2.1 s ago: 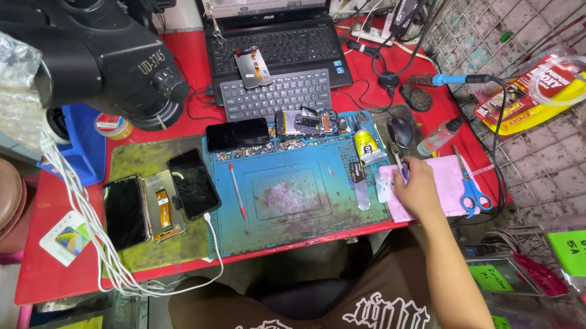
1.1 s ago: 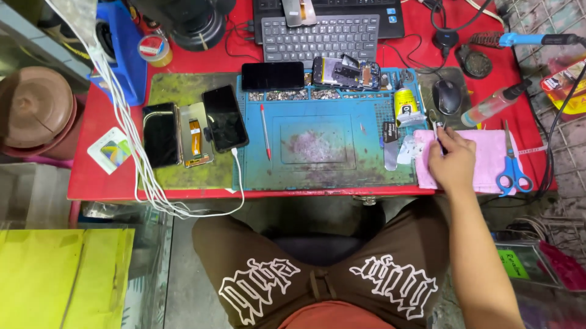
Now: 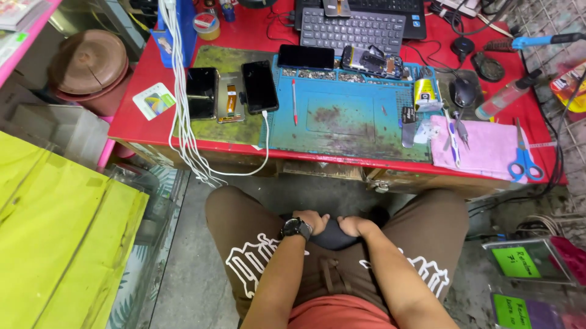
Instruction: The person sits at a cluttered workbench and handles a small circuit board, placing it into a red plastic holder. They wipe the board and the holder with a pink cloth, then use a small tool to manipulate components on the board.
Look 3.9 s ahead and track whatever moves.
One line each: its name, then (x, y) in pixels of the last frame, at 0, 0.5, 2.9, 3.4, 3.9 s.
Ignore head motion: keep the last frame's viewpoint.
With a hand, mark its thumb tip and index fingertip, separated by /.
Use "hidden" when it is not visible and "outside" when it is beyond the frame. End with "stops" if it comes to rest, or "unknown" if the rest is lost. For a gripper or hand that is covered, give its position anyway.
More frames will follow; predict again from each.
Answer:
left hand: (329, 215)/(315, 222) (295, 189)/(301, 191) outside outside outside

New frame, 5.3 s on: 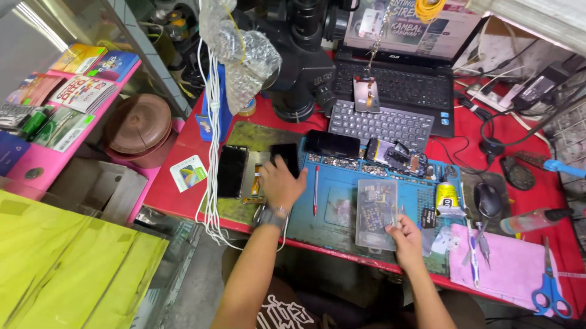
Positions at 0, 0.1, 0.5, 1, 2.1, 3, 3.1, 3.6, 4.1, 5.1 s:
black smartphone with white charging cable: (285, 162) (287, 164) (279, 175) (270, 187) stops
phone display with orange flex cable: (254, 178) (254, 178) (243, 184) stops
black phone with gold frame: (232, 172) (232, 172) (223, 174) (215, 171) stops
left hand: (305, 169)/(277, 157) (302, 163)/(276, 149) (290, 179)/(268, 160) (275, 216)/(257, 195) (275, 214)/(259, 191) (275, 227)/(263, 208) (276, 224)/(262, 205) (269, 218)/(253, 210) (272, 217)/(258, 196) (269, 219)/(245, 196)

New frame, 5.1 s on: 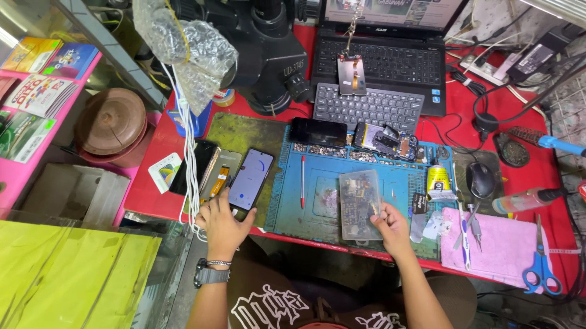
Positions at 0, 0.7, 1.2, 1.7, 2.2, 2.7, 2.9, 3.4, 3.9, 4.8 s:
black smartphone with white charging cable: (250, 179) (248, 138) (250, 131) (246, 128) (246, 128) (248, 129) stops
left hand: (254, 213)/(227, 191) (249, 162)/(225, 144) (247, 154)/(226, 133) (291, 205)/(282, 194) (285, 200)/(273, 187) (266, 157)/(243, 151) (269, 156)/(250, 148) (324, 216)/(316, 200) (363, 223)/(344, 196) (349, 199)/(336, 195)
right hand: (372, 217)/(372, 212) (370, 216)/(373, 217) (370, 217)/(372, 216) (371, 221)/(369, 209) (372, 223)/(370, 210) (371, 221)/(368, 210) (370, 219)/(367, 212) (370, 219)/(367, 216) (354, 236)/(366, 213) (375, 231)/(376, 216)

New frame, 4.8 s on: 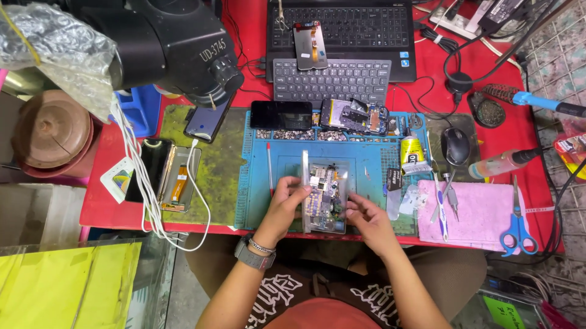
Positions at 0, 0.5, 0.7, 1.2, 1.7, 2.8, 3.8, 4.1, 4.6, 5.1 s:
small L-shaped circuit board: (337, 194) (337, 194) (342, 197) (342, 196) (359, 196) stops
left hand: (313, 185)/(303, 181) (274, 201)/(292, 185) (271, 200)/(293, 184) (265, 194)/(291, 181) stops
right hand: (348, 212)/(350, 196) (326, 225)/(338, 201) (322, 226)/(339, 200) (340, 220)/(341, 204) (367, 215)/(370, 201) (366, 216)/(368, 201) (364, 217)/(366, 205) stops

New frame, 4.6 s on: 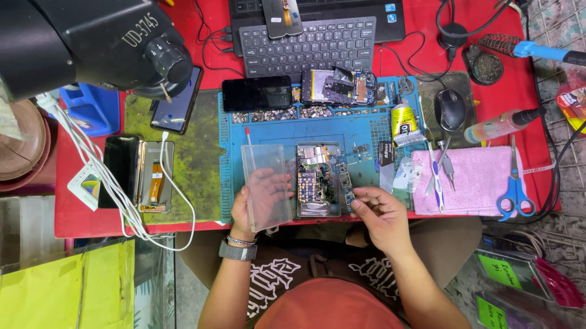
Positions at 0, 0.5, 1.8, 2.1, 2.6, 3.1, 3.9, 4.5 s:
clear plastic parts box: (317, 181) (317, 181) (316, 181) (315, 178) (318, 174) (316, 170) (39, 158) (60, 156)
small L-shaped circuit board: (344, 181) (344, 182) (357, 165) (358, 164) (359, 163) (361, 164) (339, 164) (339, 165)
left hand: (243, 188)/(271, 170) (242, 188)/(270, 170) (276, 185)/(277, 167) (336, 190)/(297, 159) (344, 184)/(307, 162) (333, 193)/(306, 173) (65, 169)/(18, 158) (81, 162)/(35, 153)
right hand: (355, 203)/(356, 190) (354, 202)/(355, 190) (364, 179)/(364, 169) (364, 180)/(365, 169) (365, 179)/(366, 169) (370, 176)/(371, 168) (352, 177)/(354, 168) (352, 179)/(353, 170)

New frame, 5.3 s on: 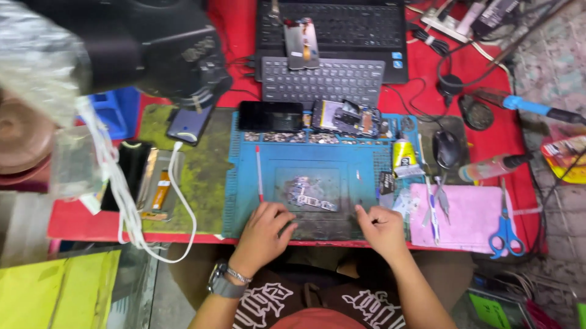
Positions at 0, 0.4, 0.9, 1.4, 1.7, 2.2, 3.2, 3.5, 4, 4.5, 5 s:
small L-shaped circuit board: (311, 201) (319, 200) (317, 203) (315, 202) (315, 202) (315, 197) (283, 196) stops
red circuit board holder: hidden hidden hidden outside outside outside (325, 188) stops
bunch of toothbrush, tweezers and screwdriver: (435, 206) (435, 206) (435, 206) (435, 206) (435, 206) (435, 206) (438, 199) (441, 192) (441, 176) (396, 180) (388, 181)
left hand: (295, 227)/(293, 217) (306, 213)/(308, 200) (305, 208)/(302, 201) (309, 208)/(302, 198) (308, 211)/(303, 199) (304, 207)/(300, 198) (270, 204)/(269, 198) stops
right hand: (359, 209)/(376, 230) (376, 214)/(388, 234) outside outside outside (560, 116)/outside (440, 213)/(446, 205) (443, 202)/(448, 190) (442, 193)/(449, 188) (392, 190)/(409, 179) (382, 189)/(395, 182)

